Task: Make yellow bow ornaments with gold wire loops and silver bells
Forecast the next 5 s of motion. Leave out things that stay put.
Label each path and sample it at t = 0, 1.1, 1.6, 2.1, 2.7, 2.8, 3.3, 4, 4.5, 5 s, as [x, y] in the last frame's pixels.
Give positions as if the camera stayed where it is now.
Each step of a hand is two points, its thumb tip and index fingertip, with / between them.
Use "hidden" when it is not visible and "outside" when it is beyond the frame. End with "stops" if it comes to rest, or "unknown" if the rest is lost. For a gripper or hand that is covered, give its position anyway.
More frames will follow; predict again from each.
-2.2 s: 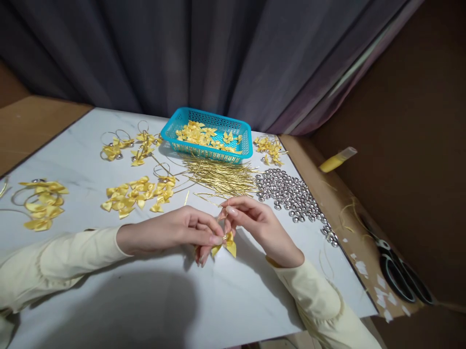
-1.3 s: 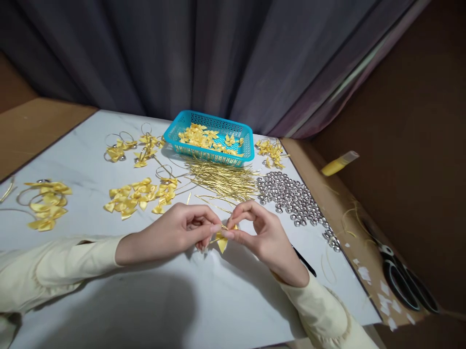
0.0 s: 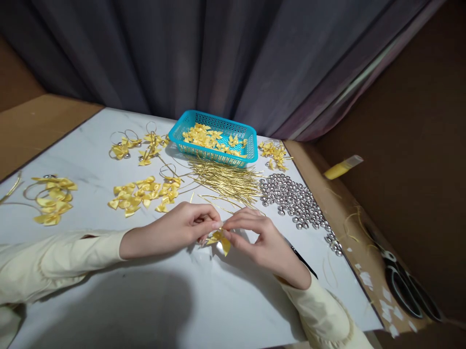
yellow bow with gold wire and silver bell: [220, 240] [216, 226] [217, 229] [218, 229] [217, 230] [216, 228] [213, 223] stops
left hand: [222, 225]/[217, 234] [219, 210]/[216, 217] [222, 218]/[216, 227] [221, 217]/[217, 226] [213, 226]/[220, 225] [213, 231]/[220, 228] [209, 239]/[223, 236] [207, 239]/[225, 239] [209, 236]/[220, 240] [210, 236]/[220, 241]
right hand: [224, 233]/[218, 235] [234, 214]/[231, 215] [225, 223]/[221, 228] [225, 223]/[227, 233] [226, 225]/[224, 231] [229, 215]/[225, 228] [221, 215]/[225, 239] [218, 218]/[226, 228] [223, 213]/[229, 223] [222, 214]/[228, 224]

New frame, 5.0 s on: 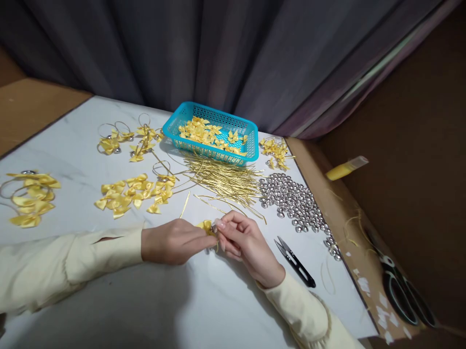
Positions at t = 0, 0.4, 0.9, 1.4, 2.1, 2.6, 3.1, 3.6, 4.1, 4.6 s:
yellow bow with gold wire and silver bell: [208, 229] [207, 229] [206, 227] [204, 230] [208, 235] [214, 235] [216, 233] [217, 233] [217, 232] [214, 239]
left hand: [204, 243]/[215, 247] [203, 245]/[216, 250] [208, 244]/[211, 246] [213, 233]/[206, 231] [212, 244]/[215, 242] [211, 235]/[209, 246] [211, 234]/[208, 247] [210, 233]/[208, 247] [210, 232]/[208, 245] [207, 237]/[206, 248]
right hand: [218, 220]/[224, 230] [218, 221]/[225, 232] [222, 220]/[227, 230] [226, 216]/[229, 226] [226, 216]/[227, 228] [222, 221]/[224, 230] [226, 222]/[225, 228] [225, 226]/[224, 230] [215, 239]/[217, 227] [209, 245]/[215, 233]

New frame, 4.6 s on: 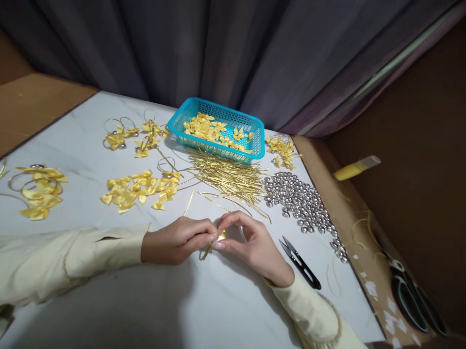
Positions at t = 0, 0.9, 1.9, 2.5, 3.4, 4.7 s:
yellow bow with gold wire and silver bell: [219, 238] [212, 247] [214, 255] [210, 258] [210, 249] [209, 246]
left hand: [211, 235]/[210, 246] [211, 232]/[208, 243] [214, 235]/[205, 247] [217, 231]/[203, 243] [212, 221]/[199, 232] [217, 224]/[212, 238]
right hand: [214, 244]/[220, 232] [216, 240]/[220, 237] [213, 245]/[219, 240] [215, 240]/[218, 233] [223, 229]/[218, 232] [235, 241]/[220, 241]

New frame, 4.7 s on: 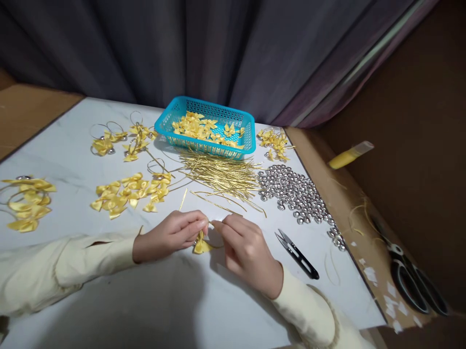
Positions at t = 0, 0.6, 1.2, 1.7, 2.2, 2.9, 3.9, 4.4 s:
yellow bow with gold wire and silver bell: [201, 244] [201, 243] [200, 245] [201, 240] [201, 243] [199, 231] [205, 213] [197, 217]
left hand: [208, 222]/[204, 236] [199, 233]/[205, 236] [198, 234]/[206, 240] [198, 230]/[206, 235] [199, 231]/[205, 235] [194, 205]/[198, 214] [191, 192]/[186, 209] [194, 196]/[188, 213]
right hand: [227, 237]/[212, 238] [223, 237]/[204, 231] [219, 232]/[204, 231] [213, 229]/[203, 225] [212, 228]/[208, 229] [211, 233]/[205, 240] [242, 193]/[239, 188] [199, 225]/[204, 217]

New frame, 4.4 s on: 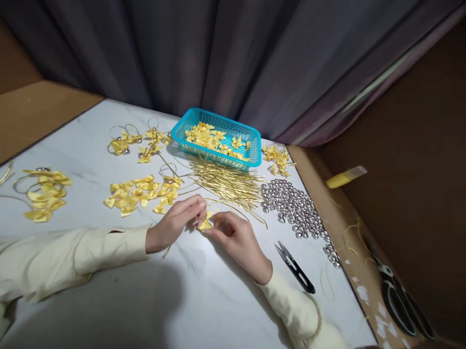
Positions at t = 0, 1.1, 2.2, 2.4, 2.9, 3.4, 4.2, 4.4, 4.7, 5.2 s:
yellow bow with gold wire and silver bell: [205, 222] [215, 227] [240, 199] [273, 167] [291, 184] [280, 199] [275, 206] [274, 201] [276, 194] [284, 182]
left hand: [205, 202]/[198, 218] [208, 189]/[199, 206] [243, 190]/[239, 211] [275, 165]/[282, 173] [282, 190]/[297, 180] [278, 196]/[274, 191] [279, 187]/[268, 192] [272, 182]/[266, 188] [273, 176]/[269, 183] [276, 170]/[290, 181]
right hand: [206, 230]/[210, 223] [216, 229]/[214, 237] [247, 203]/[236, 206] [287, 176]/[270, 175] [308, 181]/[292, 188] [303, 198]/[287, 204] [297, 202]/[289, 216] [295, 201]/[287, 213] [301, 189]/[288, 192] [284, 191]/[291, 183]

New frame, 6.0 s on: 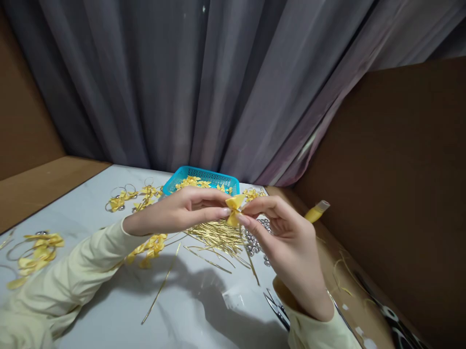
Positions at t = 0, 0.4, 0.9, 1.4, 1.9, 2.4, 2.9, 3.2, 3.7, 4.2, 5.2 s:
yellow bow with gold wire and silver bell: [234, 209] [233, 207] [231, 211] [230, 211] [230, 211] [228, 213] [227, 216] [226, 207] [209, 199] [206, 230] [209, 235]
left hand: [228, 214]/[240, 209] [231, 214]/[238, 209] [229, 213]/[231, 216] [226, 213]/[229, 215] [225, 215]/[229, 216] [223, 216]/[227, 219] [228, 222]/[227, 228] [222, 209]/[222, 213] [207, 203]/[205, 205] [202, 232]/[204, 236] [204, 237]/[206, 239]
right hand: [242, 214]/[244, 213] [241, 213]/[240, 210] [238, 216]/[238, 214] [237, 217]/[235, 213] [239, 220]/[234, 218] [243, 223]/[234, 218] [234, 218]/[234, 224] [231, 221]/[236, 229] [227, 240]/[235, 248] [212, 243]/[212, 244] [208, 246]/[209, 243]

